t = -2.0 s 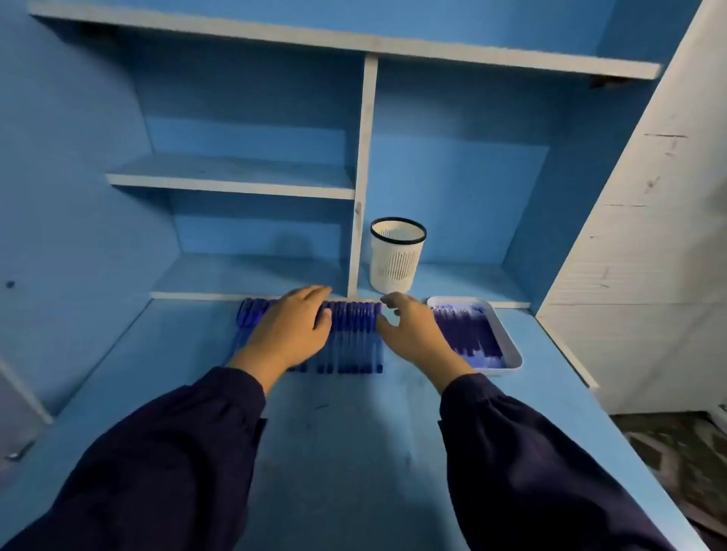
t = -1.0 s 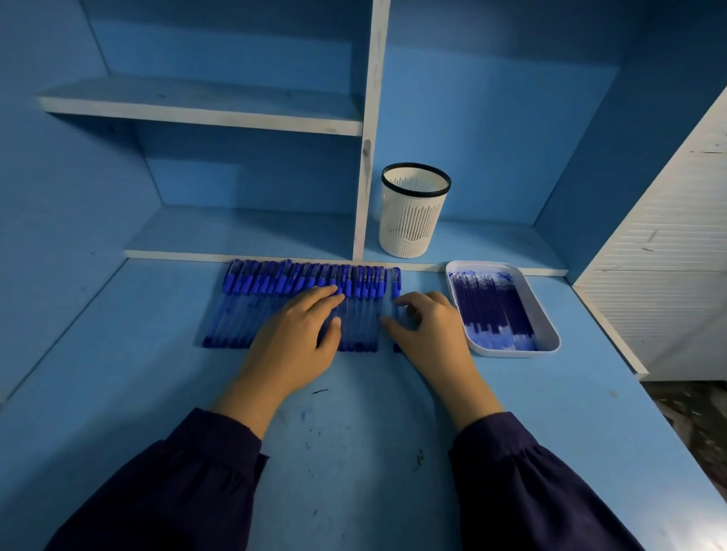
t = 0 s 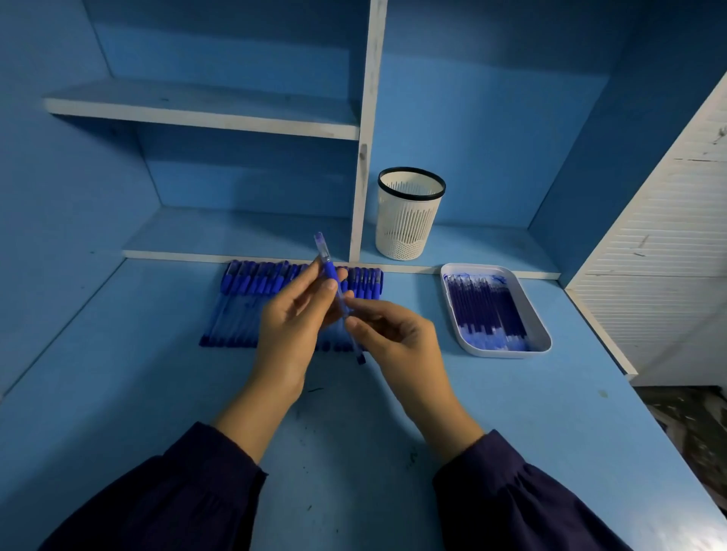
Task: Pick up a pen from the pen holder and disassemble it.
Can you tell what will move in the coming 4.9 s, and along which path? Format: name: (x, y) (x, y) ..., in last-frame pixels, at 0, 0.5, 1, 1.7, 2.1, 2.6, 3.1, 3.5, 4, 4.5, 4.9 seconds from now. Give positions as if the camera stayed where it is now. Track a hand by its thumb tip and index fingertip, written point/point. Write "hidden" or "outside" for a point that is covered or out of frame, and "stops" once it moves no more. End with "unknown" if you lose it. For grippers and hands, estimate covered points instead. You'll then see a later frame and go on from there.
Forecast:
blue pen with clear barrel: (342, 299) (358, 323) (361, 326) (338, 312) (331, 317) (333, 324) (332, 326) (332, 328) (330, 322) (332, 325) (339, 329)
blue pen cap: (321, 245) (384, 305) (388, 305) (409, 296) (393, 321) hidden hidden hidden (392, 326) stops
small metal pen tip cone: hidden hidden hidden (371, 292) (370, 300) (378, 311) (377, 316) (383, 316) (404, 305) (394, 352) (392, 354)
left hand: (330, 283)/(327, 257) (375, 325)/(378, 303) (372, 324)/(379, 299) (355, 311)/(359, 294) (349, 316)/(349, 306) (355, 321)/(358, 312) (356, 323)/(358, 313) (357, 324)/(359, 313) (351, 321)/(354, 308) (351, 323)/(356, 312) (356, 330)/(363, 317)
right hand: (350, 321)/(345, 300) (396, 287)/(394, 287) (403, 288)/(397, 295) (414, 303)/(415, 294) (394, 332)/(401, 329) (381, 315)/(378, 313) (376, 314)/(376, 315) (380, 322)/(378, 309) (405, 310)/(400, 300) (396, 355)/(392, 351) (387, 331)/(391, 307)

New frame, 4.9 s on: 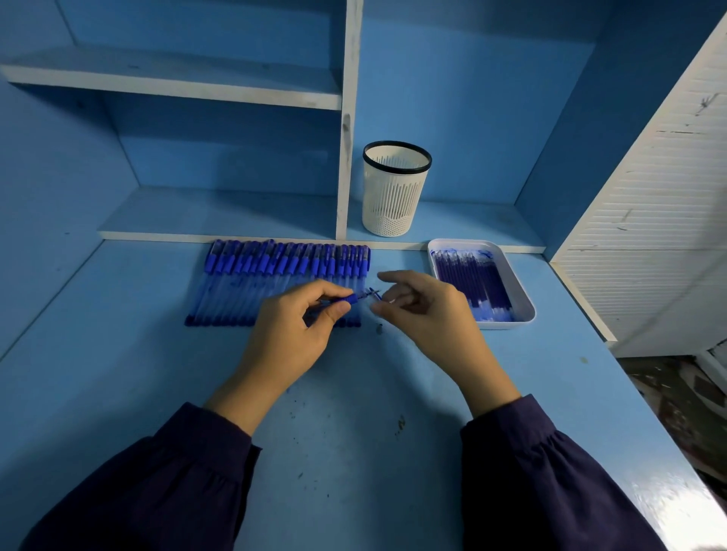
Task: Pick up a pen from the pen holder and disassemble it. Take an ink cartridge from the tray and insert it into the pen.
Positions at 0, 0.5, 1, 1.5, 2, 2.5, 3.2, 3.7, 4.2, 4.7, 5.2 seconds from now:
blue pen with clear barrel: (326, 304) (328, 301) (338, 304) (344, 268) (347, 272) (349, 273) (370, 277) (390, 278) stops
nearly empty ink cartridge: (368, 293) (386, 277) (440, 251) (408, 273) (407, 290) stops
white tray of ink cartridges: (480, 283) (480, 283) (480, 283) (480, 283) (480, 283) (480, 283) (481, 283) (494, 283) stops
left hand: (343, 305)/(350, 292) (346, 298)/(347, 290) (358, 303)/(363, 291) (354, 262)/(357, 245) (357, 267)/(361, 249) (360, 270)/(362, 250) (386, 272)/(387, 253) (404, 275)/(408, 257) stops
right hand: (374, 306)/(378, 282) (427, 265)/(421, 256) (459, 241)/(462, 224) (418, 263)/(400, 249) (420, 268)/(407, 263) (435, 249)/(429, 236) (517, 289)/(510, 271) (528, 270)/(519, 262) (497, 287)/(488, 282) (497, 290)/(491, 284) (494, 273)/(483, 261)

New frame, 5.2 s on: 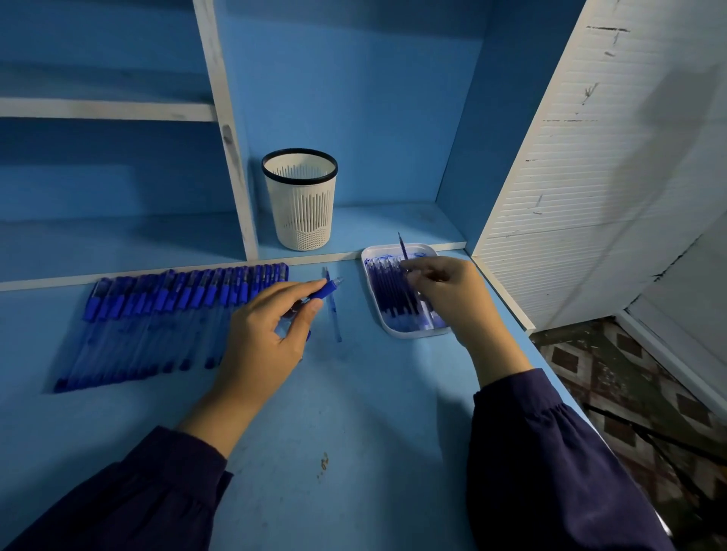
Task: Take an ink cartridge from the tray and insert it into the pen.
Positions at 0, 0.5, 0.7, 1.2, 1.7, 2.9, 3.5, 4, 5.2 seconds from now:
blue pen with clear barrel: (302, 303) (300, 306) (301, 306) (302, 306) (293, 307) (235, 332) (241, 336) (249, 342) (249, 341)
small metal pen tip cone: hidden hidden hidden hidden hidden (296, 353) (304, 304) (298, 320) (304, 318)
full blue ink cartridge: (415, 278) (382, 262) (380, 262) (379, 265) (360, 257) (280, 303) (291, 310) hidden hidden
left hand: (315, 298)/(318, 279) (316, 299)/(319, 282) (316, 299)/(319, 281) (315, 300)/(320, 280) (304, 301)/(311, 280) (249, 328)/(250, 303) (255, 329)/(260, 307) (263, 335)/(272, 313) (265, 335)/(272, 312)
right hand: (414, 278)/(402, 267) (375, 260)/(382, 259) (374, 259)/(381, 258) (373, 260)/(380, 260) (359, 268)/(350, 256) (292, 345)/(293, 334) (313, 304)/(306, 295) (301, 315)/(297, 303) (309, 328)/(302, 312)

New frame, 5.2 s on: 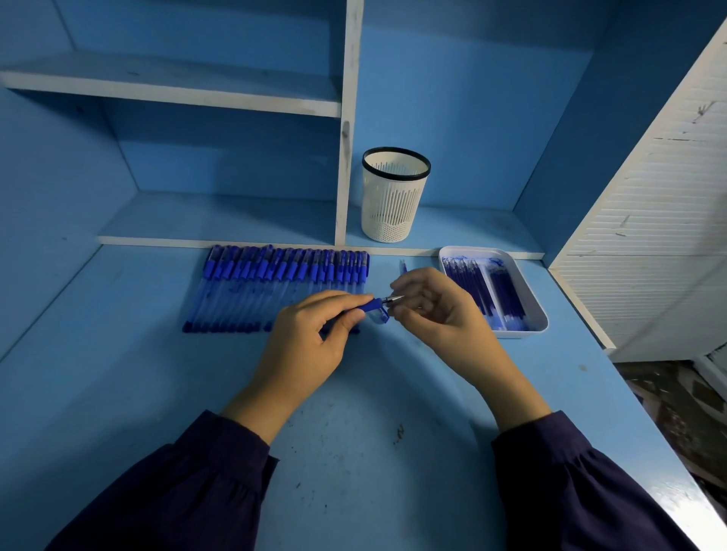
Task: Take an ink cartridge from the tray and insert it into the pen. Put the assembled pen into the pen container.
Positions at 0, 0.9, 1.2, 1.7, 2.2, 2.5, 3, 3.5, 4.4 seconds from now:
blue pen with clear barrel: (344, 312) (342, 308) (329, 301) (331, 305) (336, 310) (334, 313) (338, 308) (435, 199) (390, 189)
blue pen cap: (381, 314) (381, 314) (380, 308) (399, 293) (378, 300) (376, 303) (377, 297) (480, 186) (391, 169)
small metal pen tip cone: (393, 300) (389, 294) (370, 284) (373, 291) hidden hidden hidden hidden hidden
left hand: (358, 309)/(366, 290) (353, 304)/(360, 285) (338, 298)/(342, 280) (342, 303)/(350, 285) (345, 307)/(354, 288) (339, 307)/(352, 290) (345, 301)/(356, 285) (318, 269)/(316, 244) (329, 276)/(323, 262)
right hand: (397, 309)/(393, 294) (391, 298)/(390, 294) (377, 318)/(388, 304) (420, 290)/(406, 287) (395, 296)/(387, 291) (392, 300)/(386, 293) (393, 292)/(386, 282) (486, 193)/(497, 185) (396, 230)/(406, 217)

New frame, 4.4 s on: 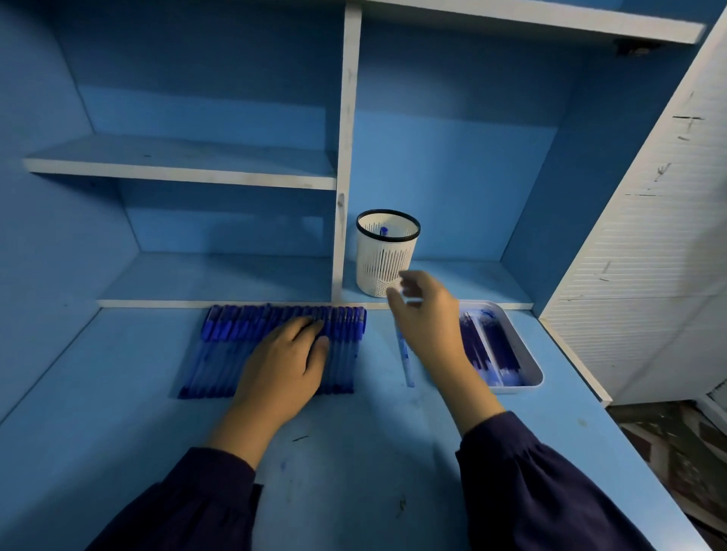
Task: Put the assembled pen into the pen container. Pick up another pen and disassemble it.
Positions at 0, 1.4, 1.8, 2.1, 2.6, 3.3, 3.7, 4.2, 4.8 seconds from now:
blue pen with clear barrel: (357, 350) (345, 361) (321, 368) (341, 392) (350, 405) (337, 402) (319, 385) (319, 390) (325, 400)
blue pen cap: (361, 316) (330, 307) (306, 299) (368, 358) (376, 369) (384, 351) (374, 379) (357, 404) (357, 404)
small metal pen tip cone: hidden hidden hidden hidden hidden (376, 361) (358, 353) (362, 364) (371, 379)
left hand: (326, 336)/(320, 320) (329, 343)/(324, 308) (316, 339)/(303, 315) (351, 383)/(354, 357) (361, 391)/(365, 377) (346, 382)/(350, 357) (329, 372)/(330, 347) (331, 376)/(337, 357) (335, 384)/(348, 367)
right hand: (391, 290)/(399, 275) (354, 372)/(348, 347) (358, 370)/(356, 342) (373, 357)/(375, 326) (380, 357)/(373, 356) (393, 347)/(392, 332) (380, 382)/(380, 374) (375, 362)/(371, 373) (368, 376)/(374, 378)

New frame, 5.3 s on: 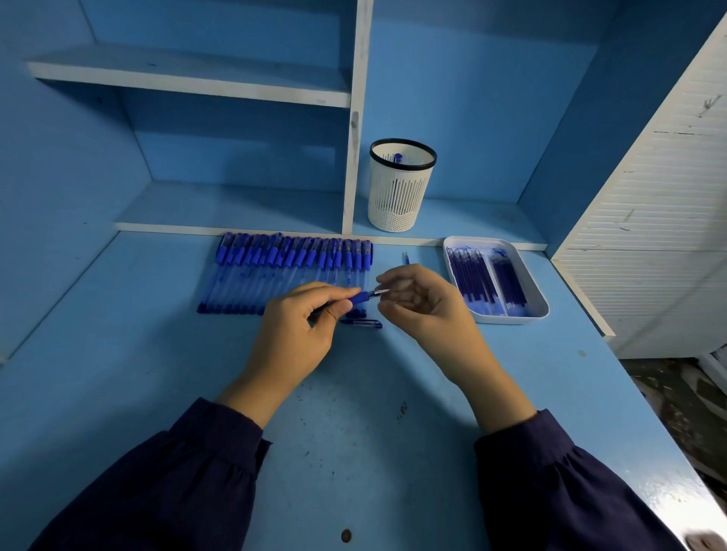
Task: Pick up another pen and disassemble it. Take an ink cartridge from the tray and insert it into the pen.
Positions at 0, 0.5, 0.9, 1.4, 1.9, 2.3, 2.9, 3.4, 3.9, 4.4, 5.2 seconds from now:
blue pen with clear barrel: (332, 304) (332, 305) (332, 306) (326, 301) (329, 305) (332, 307) (341, 307) (351, 302) (362, 266) (368, 273) (370, 277)
small metal pen tip cone: (379, 292) (381, 294) (379, 294) (394, 292) (386, 322) stops
nearly empty ink cartridge: hidden hidden hidden (371, 286) (374, 292) (378, 293) (394, 276) (445, 246) (414, 286) stops
left hand: (346, 302)/(355, 286) (347, 301)/(355, 286) (346, 302)/(354, 285) (341, 297)/(348, 281) (343, 300)/(351, 284) (346, 302)/(352, 285) (356, 302)/(361, 283) (365, 299)/(372, 281) (373, 260)/(374, 245) (382, 268)/(386, 252) (382, 275)/(386, 257)
right hand: (383, 302)/(381, 287) (383, 299)/(382, 288) (383, 296)/(383, 291) (397, 296)/(395, 292) (394, 321)/(384, 315) (390, 301)/(383, 285) (422, 267)/(425, 246) (461, 233)/(461, 218) (420, 261)/(407, 257) (496, 266)/(485, 260) (508, 284)/(487, 278)

